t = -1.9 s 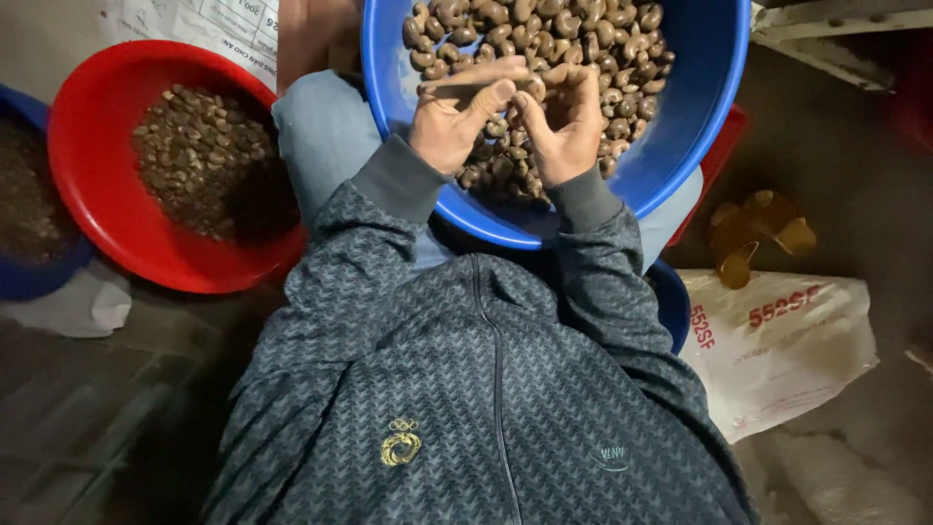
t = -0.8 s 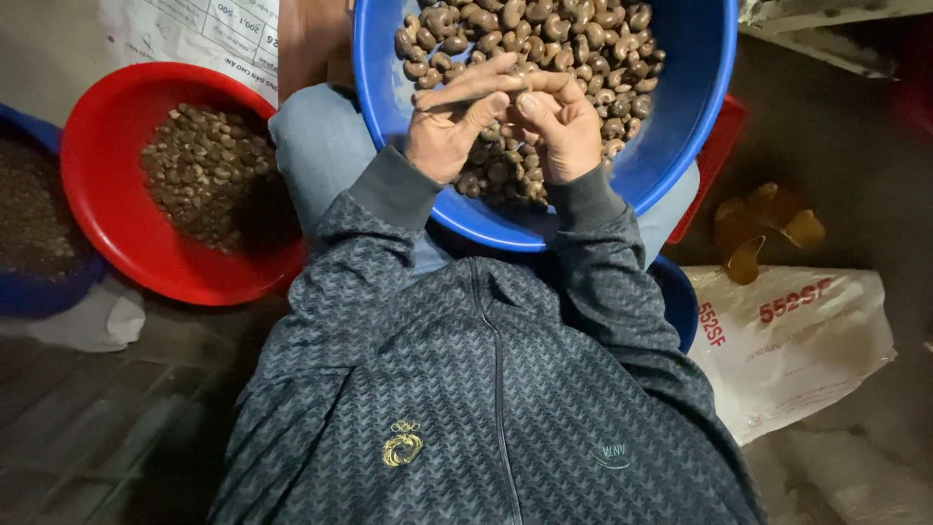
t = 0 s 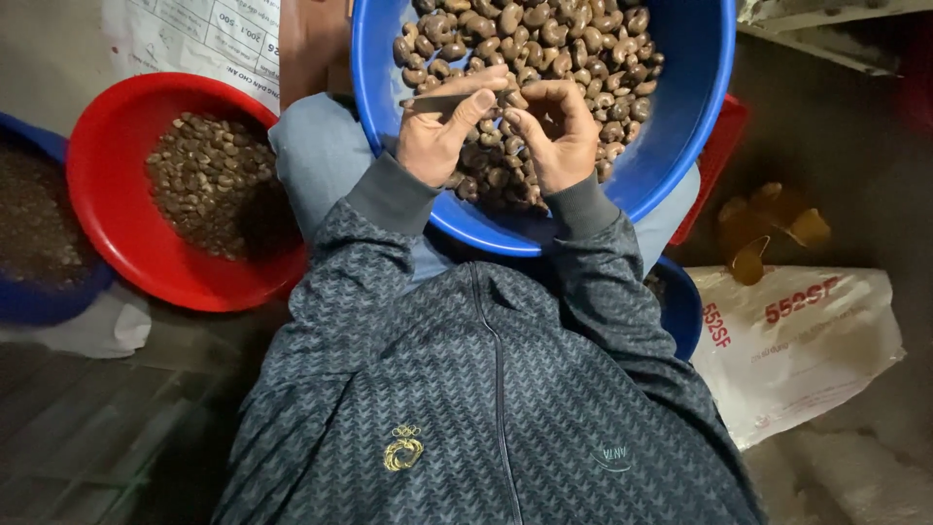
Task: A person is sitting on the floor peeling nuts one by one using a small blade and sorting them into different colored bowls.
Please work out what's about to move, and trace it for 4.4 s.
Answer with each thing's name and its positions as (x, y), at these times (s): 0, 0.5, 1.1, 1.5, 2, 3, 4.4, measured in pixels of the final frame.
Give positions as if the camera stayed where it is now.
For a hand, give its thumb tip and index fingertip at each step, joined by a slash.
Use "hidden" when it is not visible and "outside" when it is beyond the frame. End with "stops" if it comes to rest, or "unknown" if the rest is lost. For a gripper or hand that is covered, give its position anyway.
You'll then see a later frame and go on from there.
small metal blade: (448, 104) (458, 109) (455, 111) (457, 108) (468, 110) (451, 100) (461, 113)
brown cashew nut: (515, 98) (522, 96) (517, 104) (523, 104) (686, 182) hidden hidden
left hand: (488, 99)/(503, 86) (499, 110)/(508, 97) (503, 112)/(509, 97) (502, 109)/(513, 95) (508, 113)/(518, 98) (482, 99)/(487, 91) (503, 116)/(512, 102)
right hand: (512, 115)/(528, 94) (515, 112)/(536, 84) (506, 112)/(546, 68) (513, 115)/(551, 66) (666, 187)/(697, 166) (554, 107)/(575, 87) (519, 124)/(524, 85)

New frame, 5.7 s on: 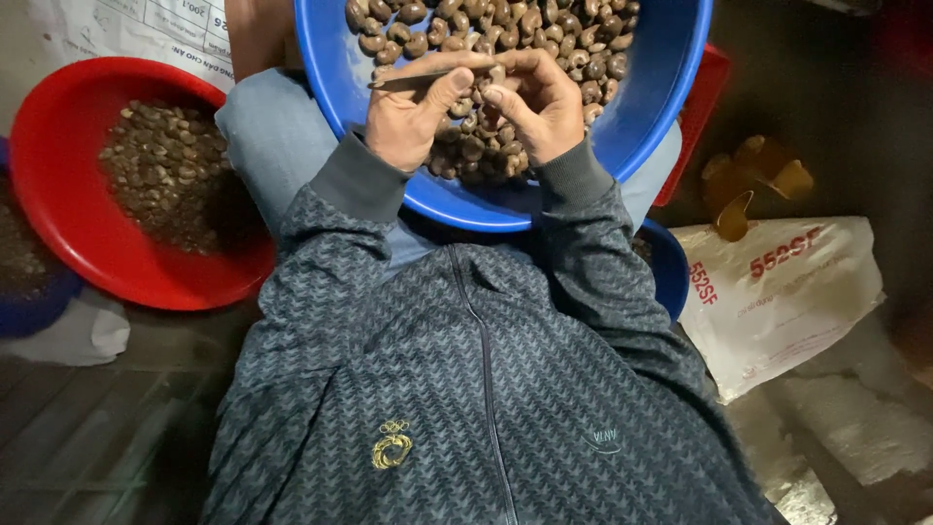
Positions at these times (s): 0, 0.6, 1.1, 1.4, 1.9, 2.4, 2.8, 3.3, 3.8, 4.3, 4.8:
brown cashew nut: (493, 76) (503, 67) (501, 70) (495, 77) (677, 133) hidden hidden hidden hidden hidden hidden
left hand: (467, 79)/(481, 62) (471, 85)/(483, 63) (469, 85)/(483, 63) (468, 83)/(479, 64) (464, 77)/(474, 61) (458, 71)/(465, 61) (452, 74)/(460, 63) (450, 73)/(456, 61) (476, 87)/(488, 72) stops
right hand: (490, 95)/(499, 63) (504, 87)/(509, 46) (503, 88)/(508, 48) (491, 97)/(498, 58) (668, 144)/(694, 122) (631, 252)/(648, 245) (607, 112)/(616, 84) (497, 120)/(498, 103) (497, 97)/(507, 45) (486, 93)/(502, 54) (488, 96)/(506, 49)

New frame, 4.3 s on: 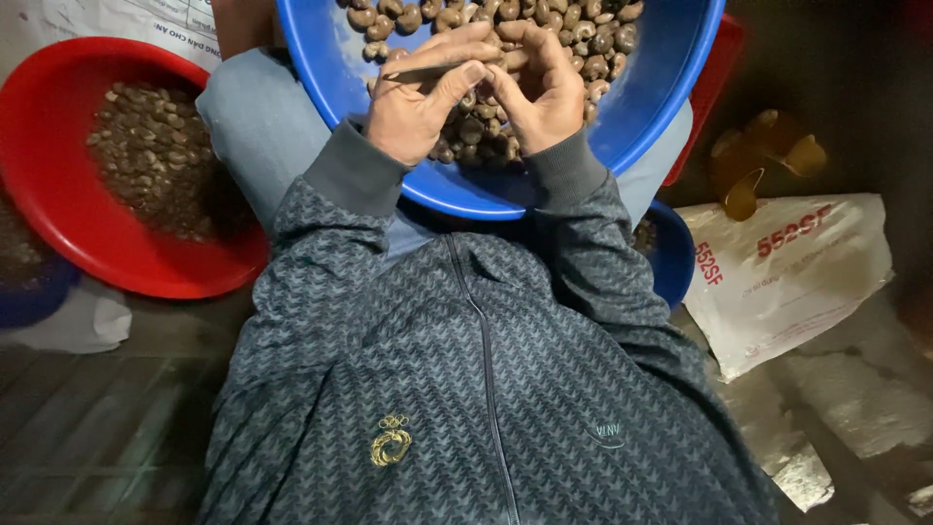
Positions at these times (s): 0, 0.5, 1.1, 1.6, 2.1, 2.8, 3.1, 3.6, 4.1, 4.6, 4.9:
small metal blade: (433, 73) (433, 74) (430, 73) (427, 68) (422, 69) (422, 69) (425, 71) (417, 70) (415, 54) (406, 53) (374, 45)
brown cashew nut: (506, 61) (502, 57) (500, 53) (502, 56) (509, 48) (500, 51) (504, 65) (498, 76) (700, 207) hidden hidden
left hand: (482, 75)/(490, 54) (481, 73)/(492, 51) (478, 76)/(489, 52) (473, 68)/(484, 44) (473, 74)/(484, 47) (472, 71)/(487, 55) (475, 75)/(490, 59) (471, 75)/(485, 53) (456, 55)/(468, 46) (447, 55)/(458, 38) (417, 42)/(429, 28)
right hand: (487, 71)/(504, 29) (489, 75)/(508, 24) (498, 72)/(516, 24) (502, 74)/(514, 22) (501, 75)/(525, 17) (494, 85)/(503, 23) (499, 87)/(506, 23) (502, 100)/(516, 20) (697, 191)/(716, 183) (718, 199)/(738, 187) (588, 44)/(596, 17)

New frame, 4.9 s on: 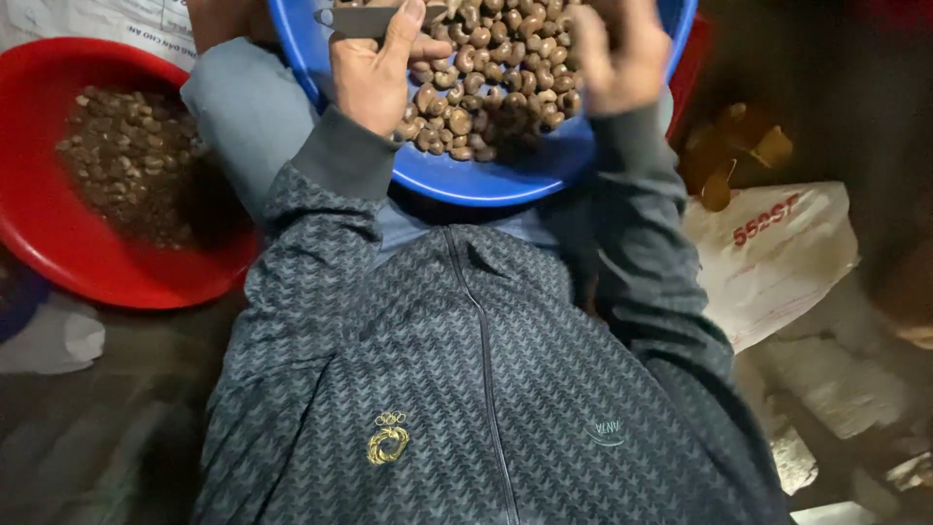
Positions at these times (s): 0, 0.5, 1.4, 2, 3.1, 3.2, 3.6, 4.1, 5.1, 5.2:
small metal blade: (373, 20) (372, 15) (425, 42) (422, 43) (420, 38) (419, 36) (418, 39) (420, 43) (429, 50) (423, 45)
left hand: (416, 15)/(426, 4) (412, 6)/outside (473, 44)/(482, 17) (470, 45)/(482, 24) (468, 37)/(479, 17) (467, 33)/(482, 18) (468, 36)/(481, 18) (469, 47)/(481, 26) (478, 54)/(485, 38) (472, 44)/(479, 30)
right hand: (582, 16)/outside (482, 31)/outside (494, 58)/(486, 7) (501, 56)/(483, 11) (485, 63)/(499, 23) (484, 65)/(501, 26) (494, 56)/(509, 19) (493, 63)/(513, 24) (483, 61)/(511, 1) (481, 61)/(506, 4)

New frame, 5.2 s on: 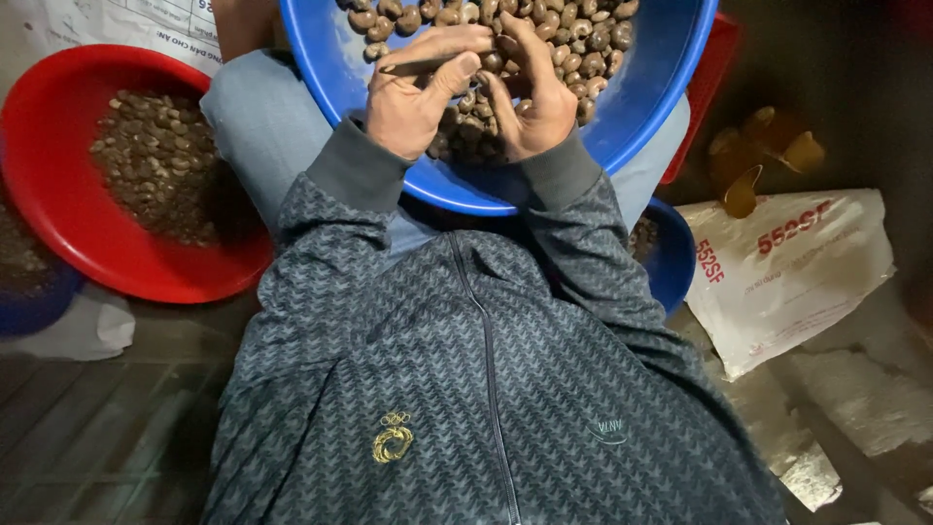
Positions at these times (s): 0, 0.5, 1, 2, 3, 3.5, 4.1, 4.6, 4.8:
small metal blade: (427, 64) (407, 46) (408, 42) (384, 36) (407, 50) (412, 54) stops
brown cashew nut: (494, 60) (669, 128) hidden hidden hidden hidden hidden hidden hidden
left hand: (477, 63)/(484, 49) (448, 41)/(456, 18) (449, 39)/(459, 22) (423, 26)/(438, 19) (460, 44)/(472, 23) (464, 46)/(476, 24) (461, 51)/(473, 30) stops
right hand: (488, 76)/(512, 22) (650, 143)/(689, 111) (632, 242)/(654, 236) (484, 54)/(489, 27) (480, 66)/(485, 13) (482, 65)/(489, 12) (481, 69)/(490, 12) (482, 63)/(504, 16) (478, 62)/(514, 19)

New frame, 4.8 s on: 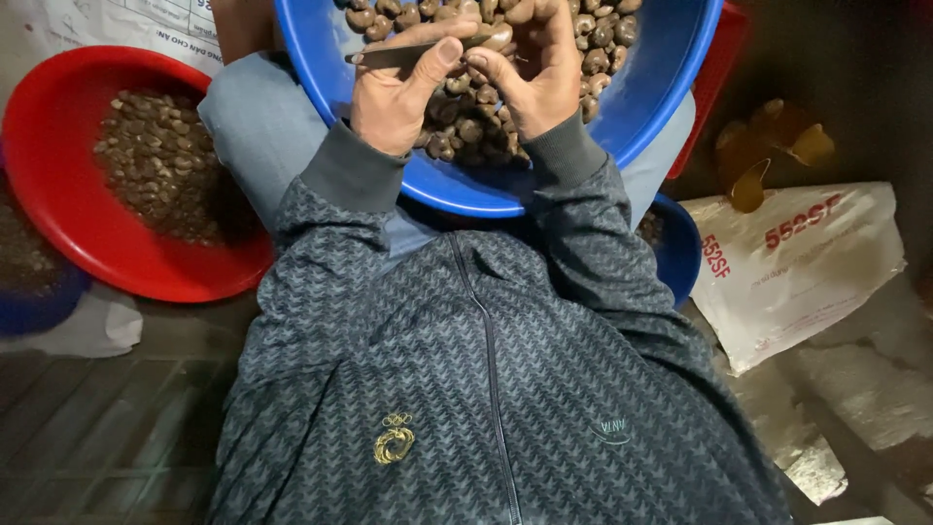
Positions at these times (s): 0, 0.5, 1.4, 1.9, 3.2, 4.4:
small metal blade: (407, 55) (400, 54) (412, 57) (405, 56) (395, 46) (390, 46)
left hand: (455, 53)/(465, 28) (450, 50)/(460, 25) (464, 58)/(472, 29) (456, 51)/(463, 22) (437, 42)/(446, 19) (432, 33)/(434, 16)
right hand: (474, 58)/(509, 14) (467, 56)/(505, 29) (484, 53)/(485, 33) (488, 57)/(493, 30) (678, 198)/(691, 196) (468, 49)/(462, 22)

